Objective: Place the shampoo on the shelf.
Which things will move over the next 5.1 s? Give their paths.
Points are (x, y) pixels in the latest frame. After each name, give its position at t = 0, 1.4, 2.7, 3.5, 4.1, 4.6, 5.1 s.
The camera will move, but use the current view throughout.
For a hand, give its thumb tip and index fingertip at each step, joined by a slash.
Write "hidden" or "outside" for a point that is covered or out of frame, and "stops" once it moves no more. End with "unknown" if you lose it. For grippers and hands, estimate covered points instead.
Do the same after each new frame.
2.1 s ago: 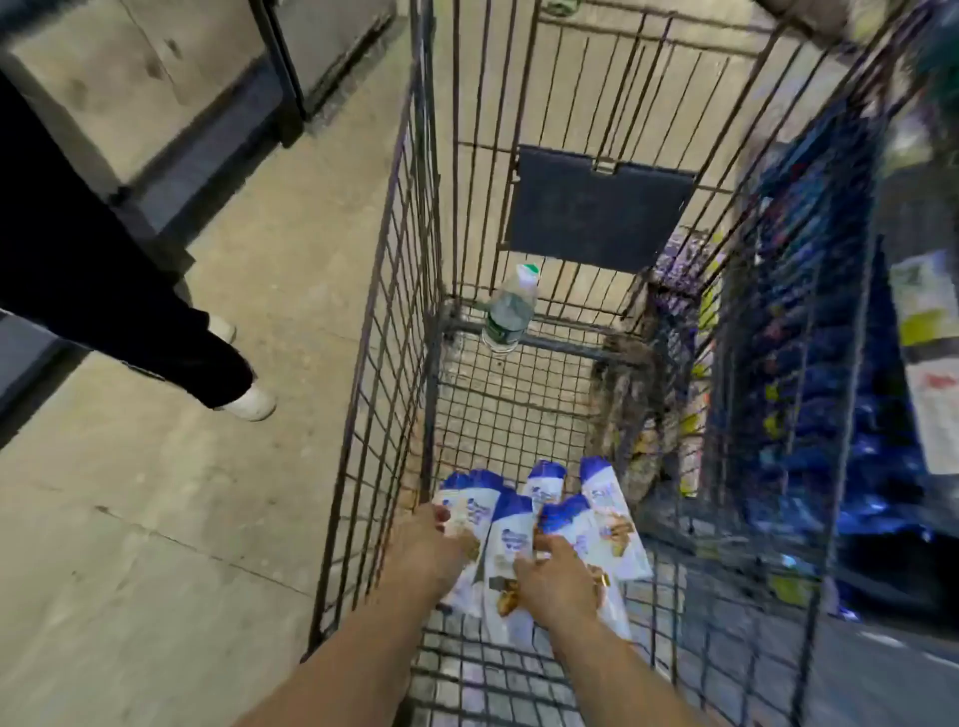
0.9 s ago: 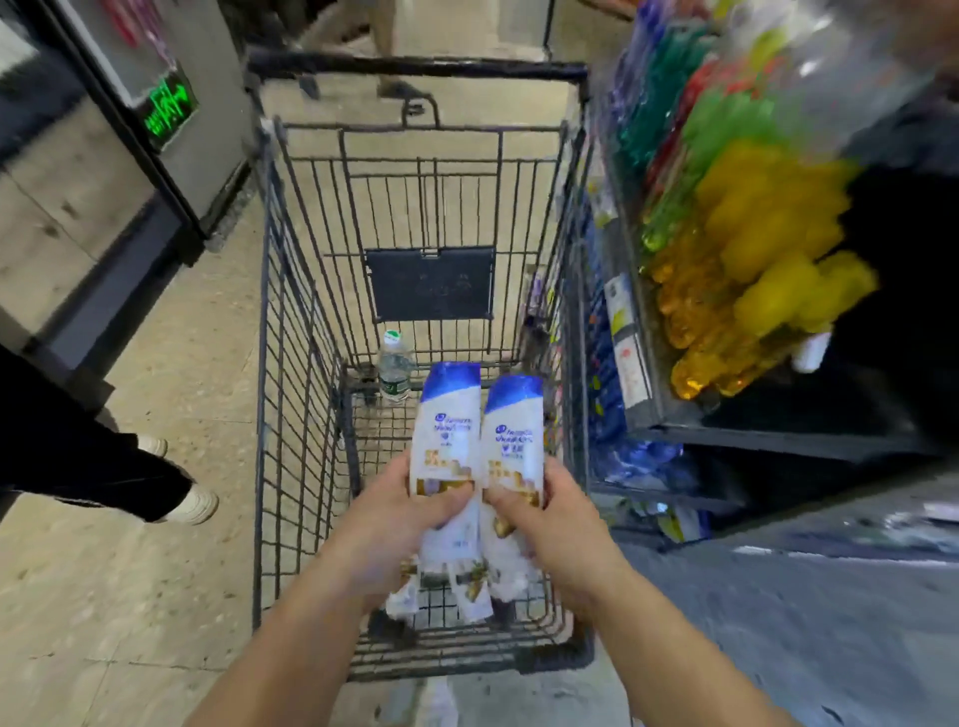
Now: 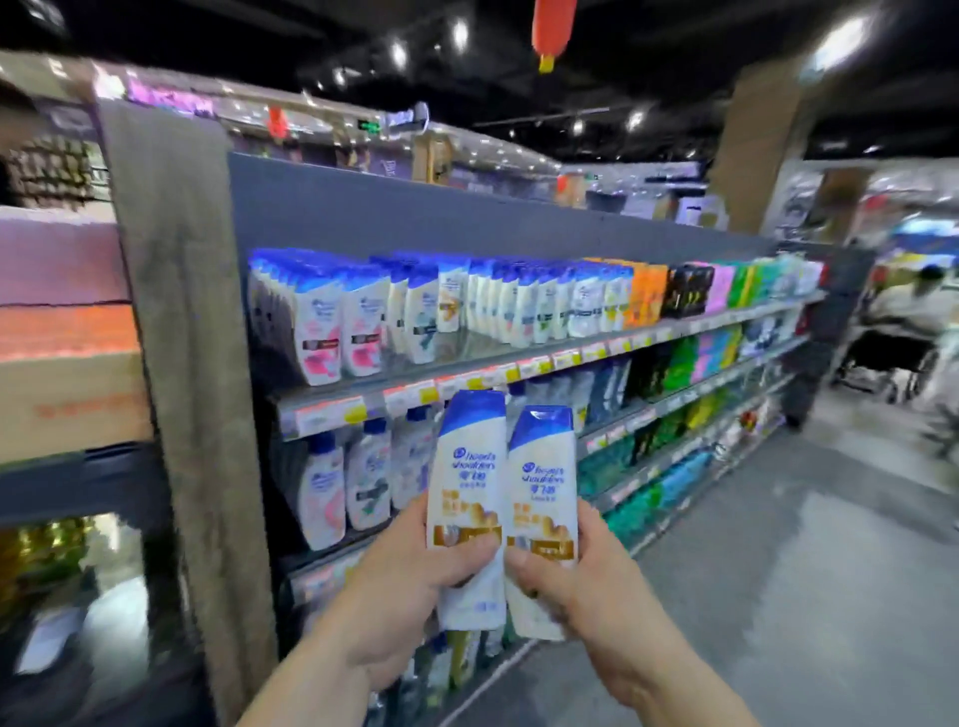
white shampoo bottle with blue cap and gold label: (469, 510) (454, 319) (453, 321) (464, 302) stops
white shampoo bottle with blue cap and gold label: (541, 517) (446, 298) (445, 280) (449, 285) (439, 290) stops
left hand: (507, 556)/(503, 511) (509, 312)/(462, 307) (478, 322)/(460, 309) (452, 310)/(432, 302) (448, 315)/(424, 308) (446, 314)/(422, 307) (439, 312)/(417, 306)
right hand: (500, 566)/(518, 510) (435, 334)/(435, 322) (453, 269)/(441, 256) (468, 269)/(457, 260) (463, 268)/(452, 259) (465, 267)/(456, 258) (458, 251)/(451, 245)

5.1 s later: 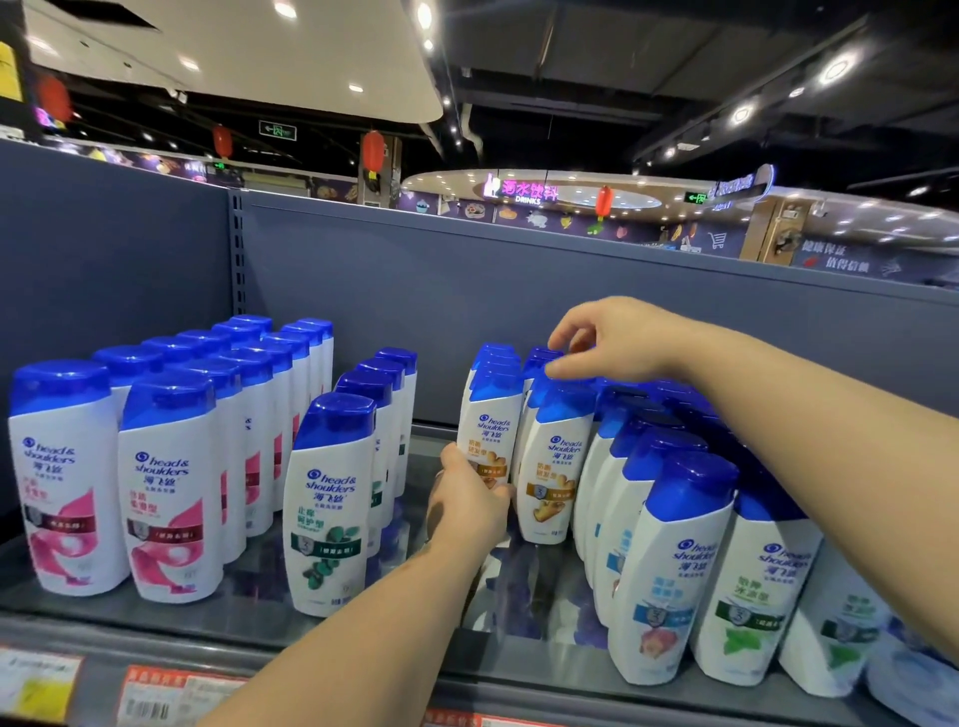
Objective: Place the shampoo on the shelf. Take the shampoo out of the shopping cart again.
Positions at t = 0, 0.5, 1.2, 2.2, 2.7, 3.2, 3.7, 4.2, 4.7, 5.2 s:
right hand: (545, 372)/(548, 355) (524, 353)/(493, 358) (551, 399)/(556, 384) outside outside outside outside outside unknown

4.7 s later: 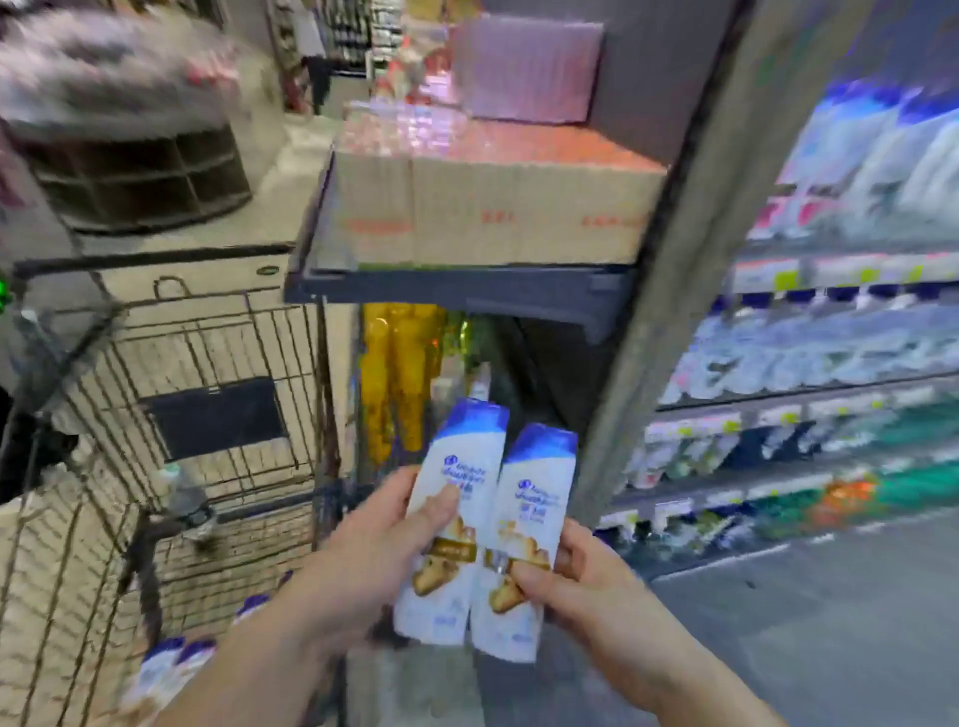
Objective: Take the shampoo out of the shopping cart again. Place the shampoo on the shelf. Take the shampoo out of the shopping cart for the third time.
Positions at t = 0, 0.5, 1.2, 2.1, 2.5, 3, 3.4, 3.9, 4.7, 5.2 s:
white shampoo bottle with blue cap and gold label: (451, 520) outside (947, 138) (871, 155) (854, 159) (849, 158) (852, 157) (847, 159) hidden hidden
white shampoo bottle with blue cap and gold label: (523, 540) outside outside outside outside (936, 162) (925, 161) (919, 162) hidden hidden
left hand: (461, 503)/(468, 485) outside outside/(951, 116) (883, 191)/(855, 180) (863, 189)/(834, 172) (862, 187)/(827, 169) (864, 185)/(832, 169) (868, 191)/(814, 168) (628, 415)/(588, 405) (236, 548)/(217, 543)
right hand: (505, 602)/(497, 546) outside (950, 187)/outside outside outside outside/(944, 103) (954, 116)/(931, 98) (947, 118)/(927, 100) (661, 395)/(672, 410) (297, 543)/(298, 550)

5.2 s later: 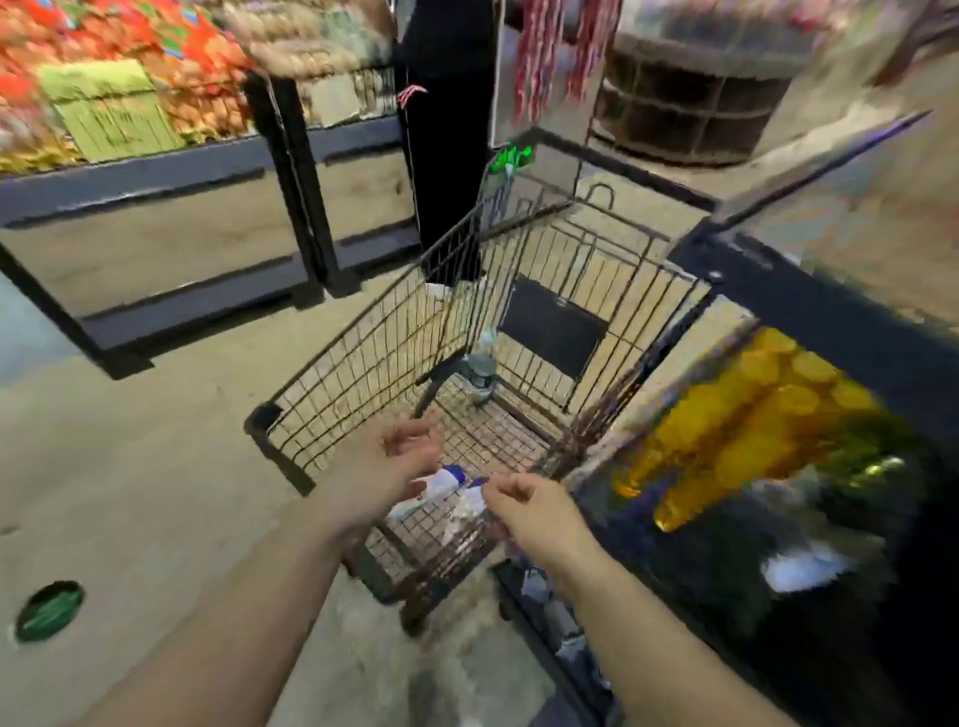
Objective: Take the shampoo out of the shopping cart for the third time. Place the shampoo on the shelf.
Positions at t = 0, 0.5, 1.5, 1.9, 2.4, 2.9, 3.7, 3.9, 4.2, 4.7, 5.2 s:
white shampoo bottle with blue cap and gold label: hidden (388, 458) (404, 426) outside hidden hidden hidden hidden hidden hidden hidden
white shampoo bottle with blue cap and gold label: (427, 492) (427, 492) (430, 453) outside hidden hidden hidden hidden hidden hidden hidden
left hand: (441, 450)/(438, 431) (385, 455)/(382, 447) (414, 436)/(419, 416) unknown
right hand: (485, 493)/(480, 499) (416, 465)/(423, 474) (405, 440)/(430, 436) outside unknown

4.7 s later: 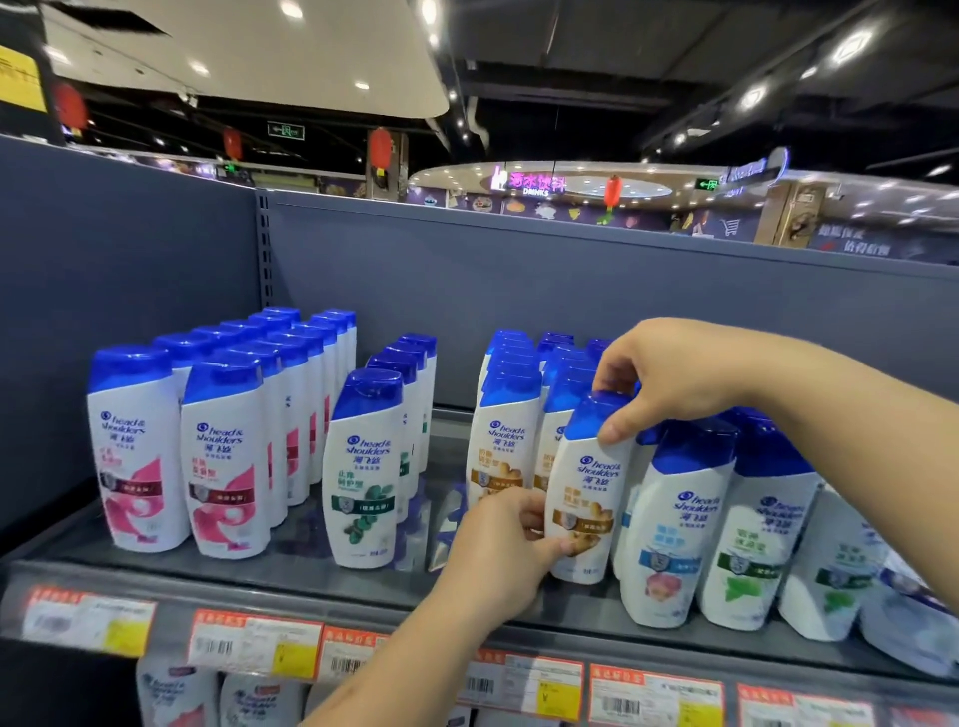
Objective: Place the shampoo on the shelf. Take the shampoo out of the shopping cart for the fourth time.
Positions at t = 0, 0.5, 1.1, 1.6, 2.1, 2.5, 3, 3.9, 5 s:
left hand: (583, 541)/(573, 511) (518, 478)/(473, 445) (514, 486)/(478, 449) (477, 509)/(422, 429) outside outside outside outside outside
right hand: (592, 445)/(595, 403) (499, 389)/(495, 363) (558, 400)/(560, 377) (404, 340)/(416, 349) outside outside outside outside unknown

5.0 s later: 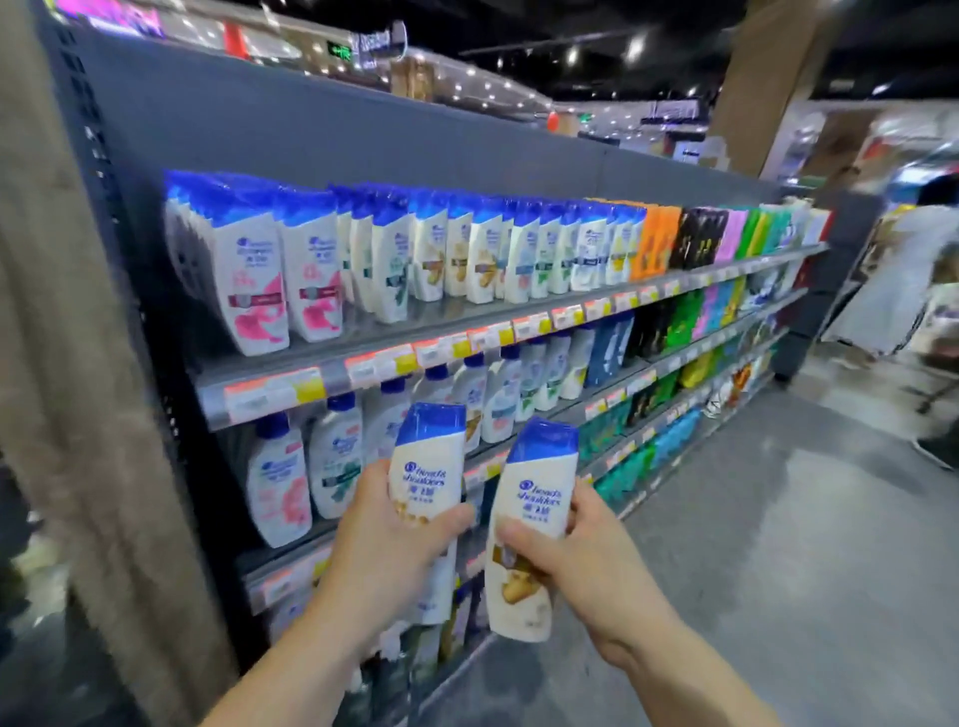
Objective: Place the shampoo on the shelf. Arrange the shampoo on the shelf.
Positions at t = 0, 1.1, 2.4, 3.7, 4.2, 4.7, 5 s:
white shampoo bottle with blue cap and gold label: (424, 510) (443, 254) (445, 261) (446, 261) (467, 246) stops
white shampoo bottle with blue cap and gold label: (529, 529) (494, 254) (496, 232) (500, 245) stops
left hand: (468, 507)/(423, 473) (469, 251)/(436, 238) (468, 276)/(424, 246) (472, 274)/(423, 247) (481, 194)/(458, 168) (481, 206)/(475, 199) (482, 205)/(472, 201)
right hand: (496, 534)/(517, 496) (477, 263)/(484, 241) (482, 257)/(470, 240) (502, 218)/(483, 203) stops

